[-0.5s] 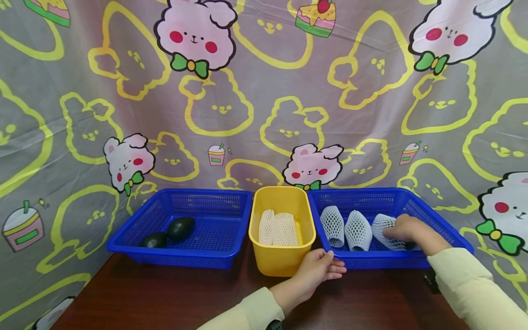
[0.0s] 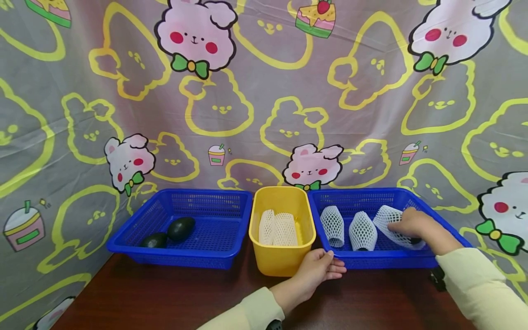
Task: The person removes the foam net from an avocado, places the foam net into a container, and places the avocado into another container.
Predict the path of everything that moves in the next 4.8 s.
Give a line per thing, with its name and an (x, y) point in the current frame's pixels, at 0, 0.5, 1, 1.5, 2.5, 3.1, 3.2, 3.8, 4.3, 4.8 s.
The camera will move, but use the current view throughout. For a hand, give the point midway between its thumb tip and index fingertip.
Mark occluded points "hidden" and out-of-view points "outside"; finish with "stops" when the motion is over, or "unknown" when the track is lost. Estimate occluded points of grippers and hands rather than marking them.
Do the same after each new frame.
dark green avocado: hidden (392, 219) (382, 208) (372, 208) (336, 242) (315, 269) (308, 276) (292, 296) (288, 297) (287, 296)
white foam net sleeve: hidden (388, 216) (378, 207) (367, 207) (328, 239) (306, 266) (300, 275) (283, 295) stops
left hand: (336, 256) (335, 258) (335, 262) (329, 271) (292, 274) (272, 277) (268, 278) (258, 288) (254, 294) (260, 291)

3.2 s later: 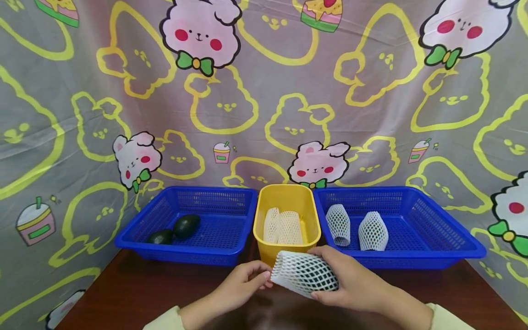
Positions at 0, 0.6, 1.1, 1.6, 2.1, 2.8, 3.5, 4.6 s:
dark green avocado: (312, 276) (296, 295) (291, 296) (291, 295) (290, 297) (291, 298) (291, 297) (279, 295)
white foam net sleeve: (304, 274) (286, 294) (284, 296) (284, 295) (284, 296) (289, 297) stops
left hand: (272, 276) (261, 286) (258, 292) (263, 289) (269, 291) (269, 297) stops
right hand: (308, 275) (291, 296) (287, 298) (288, 296) (290, 298) (302, 298) (299, 298) (305, 299)

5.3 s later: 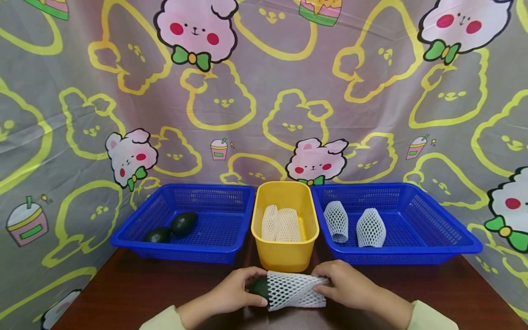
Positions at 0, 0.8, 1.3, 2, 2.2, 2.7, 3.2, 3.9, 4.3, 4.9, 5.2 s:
dark green avocado: (265, 289) (265, 289) (265, 290) (262, 285) (258, 283) (254, 282) stops
white foam net sleeve: (295, 291) (290, 290) (291, 291) (310, 283) (314, 279) (313, 269) (304, 215) (291, 197) (291, 200) stops
left hand: (268, 290) (269, 291) (269, 290) (259, 285) (256, 283) (252, 282) stops
right hand: (312, 289) (295, 294) (300, 294) (315, 284) (320, 280) (317, 264) (313, 214) (300, 199) (296, 205) (293, 211) (293, 213)

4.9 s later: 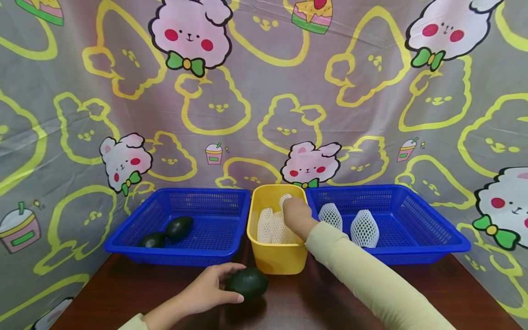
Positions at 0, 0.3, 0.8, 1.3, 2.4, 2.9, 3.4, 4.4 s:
dark green avocado: (247, 283) (246, 284) (247, 284) (245, 282) (223, 260) (207, 236) (194, 226) (188, 233)
white foam net sleeve: (285, 205) (286, 205) (284, 209) hidden (297, 221) stops
left hand: (245, 283) (245, 283) (245, 283) (243, 281) (221, 257) (202, 235) (192, 226) (186, 235)
right hand: (288, 214) (288, 215) (285, 219) (281, 218) (260, 222) (240, 241) (230, 268) (230, 252)

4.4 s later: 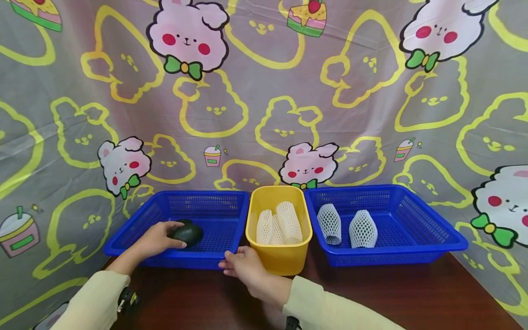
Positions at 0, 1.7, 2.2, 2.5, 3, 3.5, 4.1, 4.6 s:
dark green avocado: (186, 235) hidden (179, 244) (179, 245) (179, 245) (174, 245) stops
right hand: (228, 253) (227, 252) (228, 252) (228, 253) (228, 254) (233, 261) (247, 252) (271, 234)

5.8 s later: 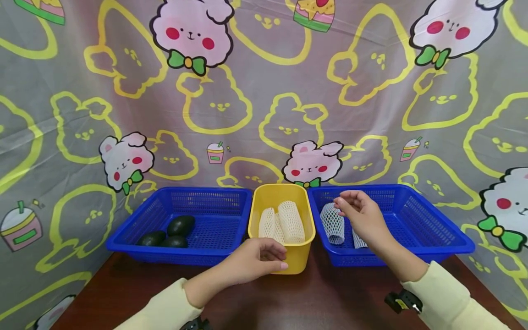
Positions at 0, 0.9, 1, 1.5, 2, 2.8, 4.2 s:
avocado in white foam net: (361, 237) (361, 237) (361, 237) (361, 237) (361, 237) (365, 230) (368, 224)
left hand: (287, 261) (330, 263) (332, 261) (337, 257) stops
right hand: (340, 198) (363, 197) (364, 199) (367, 210) (364, 217) (362, 228) (366, 222)

